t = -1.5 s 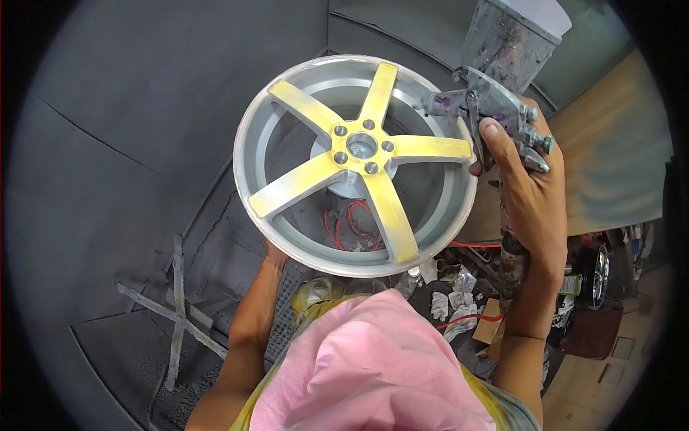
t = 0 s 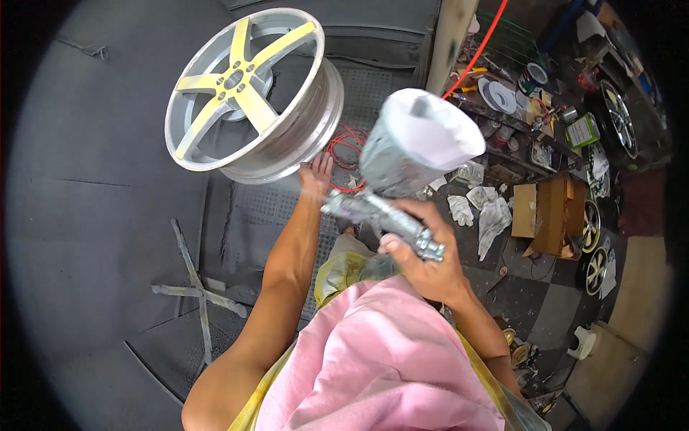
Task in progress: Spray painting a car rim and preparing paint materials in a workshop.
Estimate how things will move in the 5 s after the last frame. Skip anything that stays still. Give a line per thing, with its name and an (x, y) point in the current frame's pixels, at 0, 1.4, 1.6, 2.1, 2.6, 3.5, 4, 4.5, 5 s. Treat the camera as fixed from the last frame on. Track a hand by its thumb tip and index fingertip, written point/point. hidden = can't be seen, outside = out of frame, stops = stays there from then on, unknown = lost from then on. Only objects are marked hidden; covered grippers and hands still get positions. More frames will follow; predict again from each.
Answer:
paint spray gun with cup: (396, 199) (346, 261) (342, 264) (340, 262) (365, 254) (351, 255) (380, 239) (352, 251) (392, 221)
left hand: (301, 155)/(313, 151) (223, 179)/(236, 178) (232, 186)/(249, 183) (235, 183)/(252, 180) (243, 181)/(254, 180) (248, 181)/(265, 181) (242, 180)/(260, 178) (194, 184)/(199, 183) (219, 178)/(211, 162)
right hand: (383, 241)/(390, 208) (322, 279)/(342, 262) (317, 283)/(338, 267) (317, 281)/(335, 264) (337, 271)/(357, 255) (327, 276)/(346, 259) (353, 256)/(374, 238) (333, 273)/(347, 254) (375, 247)/(387, 225)

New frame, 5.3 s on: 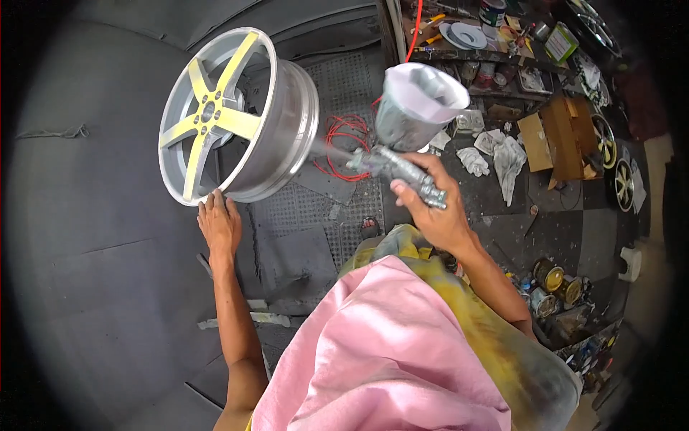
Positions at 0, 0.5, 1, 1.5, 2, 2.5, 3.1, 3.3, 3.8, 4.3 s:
paint spray gun with cup: (402, 158) (414, 151) (433, 110) (402, 150) (420, 138) (442, 86) (430, 108) (407, 144) (435, 111) (423, 119)
left hand: (229, 200)/(216, 190) (223, 204)/(215, 195) (201, 218)/(194, 204) (219, 205)/(210, 195) (230, 204)/(215, 193) (226, 213)/(211, 197) (197, 219)/(185, 204) (208, 220)/(194, 203) (233, 208)/(220, 189) (216, 214)/(208, 197)
right hand: (394, 189)/(400, 165) (412, 176)/(416, 158) (427, 135)/(434, 116) (401, 185)/(401, 160) (421, 167)/(421, 149) (436, 110)/(442, 94) (423, 136)/(432, 111) (409, 172)/(412, 149) (427, 139)/(438, 116) (418, 150)/(422, 125)

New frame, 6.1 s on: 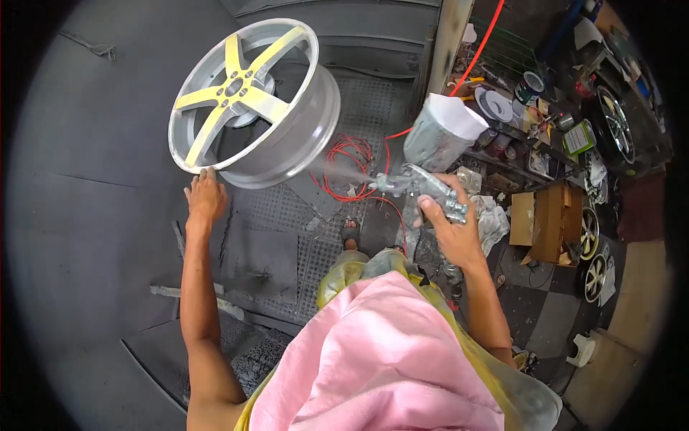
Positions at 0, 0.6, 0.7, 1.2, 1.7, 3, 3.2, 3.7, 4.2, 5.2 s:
five-spoke silver and yellow car rim: (253, 102) (251, 106) (251, 106) (251, 107) (254, 106) (254, 107) (253, 115) (248, 125) (248, 126) (249, 131)
paint spray gun with cup: (426, 175) (420, 181) (413, 190) (421, 186) (457, 165) (407, 167) (417, 156) (370, 185) (356, 209) (411, 205)
left hand: (218, 187)/(209, 169) (201, 195)/(199, 170) (198, 194)/(197, 170) (187, 191)/(193, 170) (190, 191)/(193, 171) (158, 141)/(165, 132) (167, 121)/(171, 121) (199, 63)/(196, 64) (265, 30)/(261, 31) (206, 187)/(232, 172)
right hand: (424, 196)/(427, 181) (418, 205)/(421, 190) (408, 212)/(412, 198) (408, 212)/(416, 191) (443, 182)/(453, 169) (393, 191)/(402, 175) (402, 174)/(418, 160) (350, 209)/(370, 189) (333, 232)/(354, 208) (383, 226)/(404, 208)

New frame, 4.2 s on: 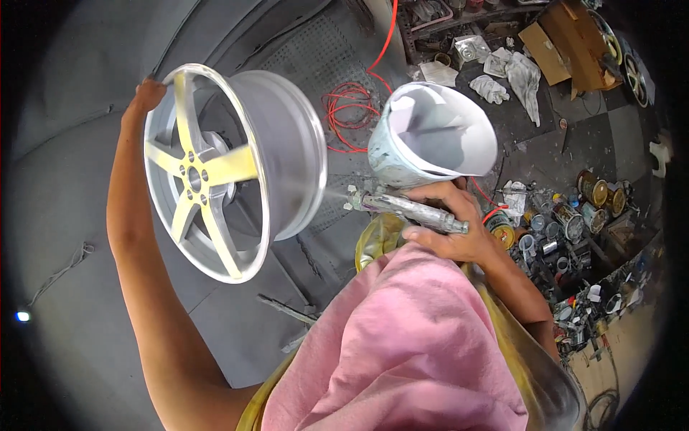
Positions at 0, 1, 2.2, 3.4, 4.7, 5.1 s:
five-spoke silver and yellow car rim: (230, 170) (220, 234) (187, 286) (148, 260) (143, 276) (143, 300)
paint spray gun with cup: (412, 191) (485, 155) (499, 161) (58, 160) (58, 164) (84, 255)
left hand: (158, 88)/(157, 92) (245, 282)/(253, 248) (378, 257)/(377, 247) (304, 236)/(311, 220) (261, 251)/(266, 233) (277, 248)/(281, 229)
right hand: (406, 237)/(410, 193) (467, 204)/(476, 161) (512, 216)/(499, 163) (54, 186)/(65, 143) (63, 189)/(73, 153) (83, 288)/(86, 235)

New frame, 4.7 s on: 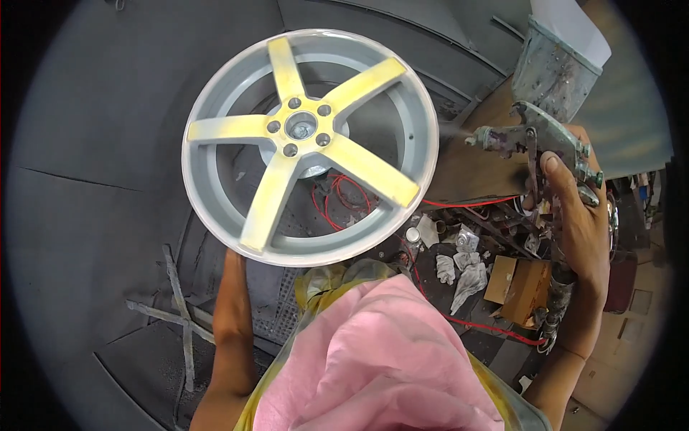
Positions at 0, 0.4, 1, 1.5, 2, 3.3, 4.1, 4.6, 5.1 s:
five-spoke silver and yellow car rim: (310, 145) (296, 168) (253, 198) (220, 203) (184, 208) hidden (221, 174) (209, 170) (206, 170)
paint spray gun with cup: (547, 129) (533, 192) (532, 200) (497, 174) (289, 78) (222, 157) (222, 53) (199, 101) (294, 9)
left hand: (229, 211)/(247, 204) (246, 225)/(264, 217) (237, 239)/(251, 231) (231, 234)/(242, 229) (226, 231)/(237, 224) unknown
right hand: (549, 155)/(542, 146) (544, 215)/(535, 192) (543, 233)/(538, 209) (513, 212)/(507, 184) (272, 100)/(316, 61) (209, 189)/(248, 143) (208, 69)/(243, 54) (185, 121)/(222, 96) (281, 22)/(303, 20)

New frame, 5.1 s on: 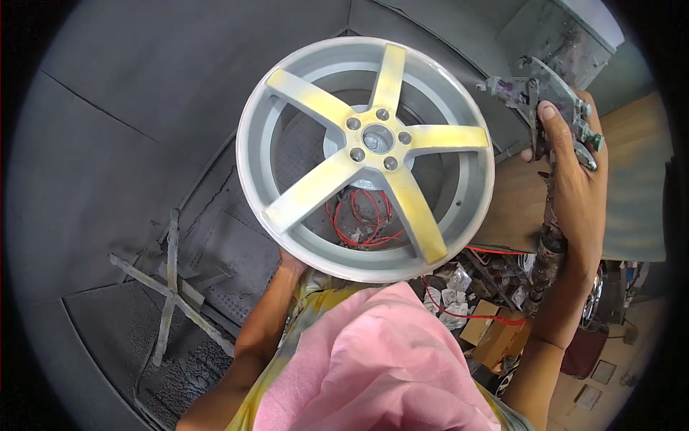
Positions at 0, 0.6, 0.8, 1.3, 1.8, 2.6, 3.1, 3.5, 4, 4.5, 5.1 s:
five-spoke silver and yellow car rim: (364, 157) (368, 156) (369, 152) (365, 139) (355, 128) (362, 122) (363, 121) (363, 120) (363, 131) (374, 128) (367, 125)
paint spray gun with cup: (551, 95) (475, 112) (471, 82) (487, 39) (586, 107) (619, 195) (618, 205) (619, 170) (593, 71) outside outside
right hand: (547, 101)/(540, 98) (461, 137)/(469, 118) (454, 110)/(461, 95) (484, 43)/(482, 48) (588, 113)/(583, 116) (633, 211)/(618, 199) (635, 225)/(621, 200) (623, 182)/(617, 172) (593, 74)/(587, 77) outside outside

